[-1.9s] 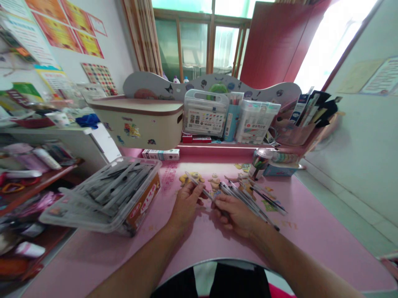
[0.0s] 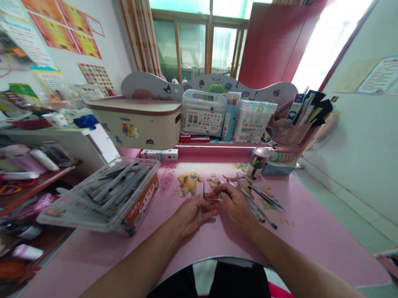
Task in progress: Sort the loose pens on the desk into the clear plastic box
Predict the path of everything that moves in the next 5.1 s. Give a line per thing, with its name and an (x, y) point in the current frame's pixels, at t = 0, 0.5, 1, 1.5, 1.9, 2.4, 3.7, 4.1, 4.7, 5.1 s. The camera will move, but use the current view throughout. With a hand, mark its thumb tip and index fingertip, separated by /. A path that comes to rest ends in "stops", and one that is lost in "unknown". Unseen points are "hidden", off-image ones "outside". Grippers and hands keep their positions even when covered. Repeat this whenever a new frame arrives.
grey gel pen: (201, 207) (204, 204) (205, 205) (204, 206) (203, 205) (193, 188) hidden hidden hidden hidden
left hand: (212, 206)/(215, 196) (209, 207)/(212, 193) (215, 201)/(214, 194) (209, 195)/(211, 191) (210, 196)/(210, 193) (200, 201)/(202, 202) unknown

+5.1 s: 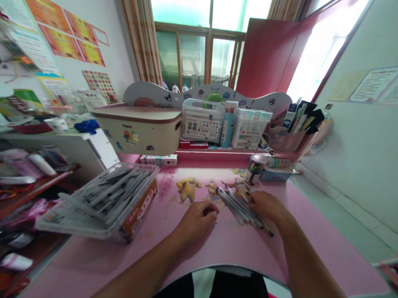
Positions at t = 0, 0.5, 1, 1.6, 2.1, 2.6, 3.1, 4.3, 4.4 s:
grey gel pen: (250, 199) (247, 188) (210, 209) (204, 199) (204, 201) (201, 200) (198, 196) stops
left hand: (217, 216)/(220, 217) (217, 214)/(219, 211) (216, 210)/(222, 203) (210, 199)/(208, 196) (210, 199)/(208, 203) (208, 199)/(206, 207) (202, 191)/(202, 198) (207, 196)/(207, 195) (206, 194)/(206, 195)
right hand: (253, 205)/(252, 207) (243, 191)/(247, 194) (218, 200)/(216, 198) (210, 208)/(205, 214) (206, 210)/(201, 216) (206, 210)/(197, 212) (205, 208)/(201, 211) (217, 192)/(220, 206) (214, 195)/(219, 205)

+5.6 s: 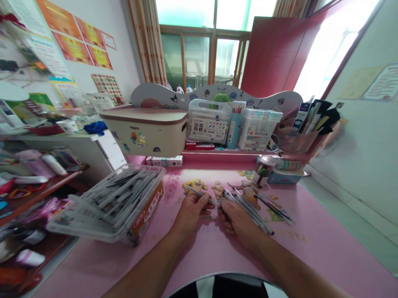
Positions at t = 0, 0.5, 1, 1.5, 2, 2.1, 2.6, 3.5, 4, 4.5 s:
grey gel pen: (201, 195) (200, 196) (199, 195) (192, 200) (197, 199) (203, 200) (199, 201) (212, 220) (200, 195) (115, 184)
left hand: (211, 194)/(210, 198) (209, 193)/(209, 199) (203, 188)/(204, 195) (189, 189)/(191, 184) (199, 198)/(200, 187) (207, 199)/(209, 192) (206, 195)/(203, 198) (219, 216)/(217, 205) (213, 198)/(211, 197) (123, 197)/(127, 192)
right hand: (220, 200)/(220, 212) (216, 207)/(221, 209) (222, 218)/(222, 209) (218, 227)/(222, 227) (222, 210)/(224, 213) (218, 209)/(222, 213) (220, 202)/(220, 208) (229, 198)/(218, 198) (229, 198)/(225, 194) (220, 212)/(217, 201)

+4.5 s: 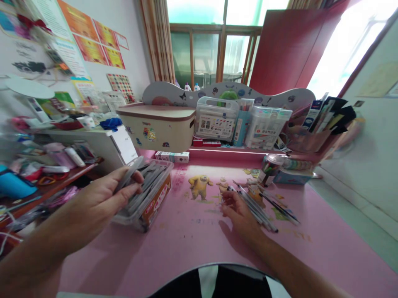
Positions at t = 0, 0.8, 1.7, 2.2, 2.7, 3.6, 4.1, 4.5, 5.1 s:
grey gel pen: hidden hidden hidden hidden hidden (252, 200) (240, 184) (206, 190) (206, 189)
left hand: (137, 186)/(139, 182) (119, 188)/(135, 179) (137, 178)/(137, 181) unknown
right hand: (224, 207)/(222, 197) (221, 213)/(218, 207) (221, 214)/(217, 208) (222, 216)/(218, 211) (223, 215)/(219, 213) (258, 200)/(256, 203) (245, 196)/(249, 201) (209, 198)/(209, 206) (211, 202)/(205, 202)

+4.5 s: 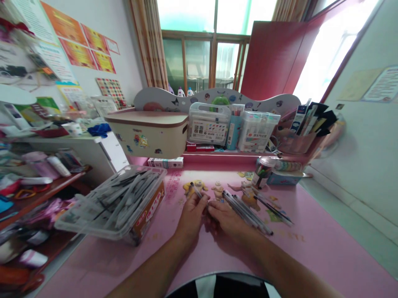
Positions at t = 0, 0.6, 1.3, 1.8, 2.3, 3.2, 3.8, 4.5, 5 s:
grey gel pen: (201, 196) (201, 195) (200, 197) (200, 194) (200, 195) (194, 214) (199, 195) stops
left hand: (210, 195)/(210, 199) (210, 196)/(213, 201) (209, 196)/(214, 202) (210, 197)/(214, 200) (208, 197)/(214, 201) (207, 203)/(209, 203) (205, 193)/(205, 194) stops
right hand: (204, 205)/(205, 212) (206, 208)/(200, 208) (206, 209)/(199, 208) (206, 209)/(201, 212) (206, 209)/(197, 209) (217, 198)/(218, 213) (217, 197)/(218, 211) (211, 203)/(216, 207) (213, 201)/(215, 207)

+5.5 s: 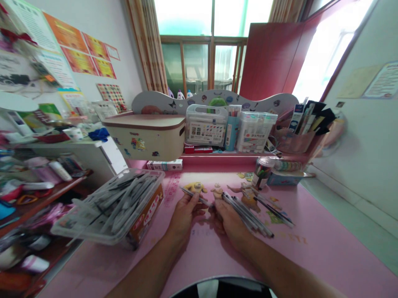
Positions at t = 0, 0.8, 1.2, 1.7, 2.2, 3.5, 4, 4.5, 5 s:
grey gel pen: (197, 196) (193, 196) (188, 194) (181, 202) (198, 197) (206, 220) (172, 186) (100, 182) (117, 180)
left hand: (202, 193)/(201, 197) (194, 191)/(197, 197) (188, 188)/(191, 192) (181, 193)/(180, 188) (205, 197)/(204, 202) (214, 215)/(211, 206) (186, 198)/(182, 189) (110, 191)/(113, 188) (118, 188)/(122, 186)

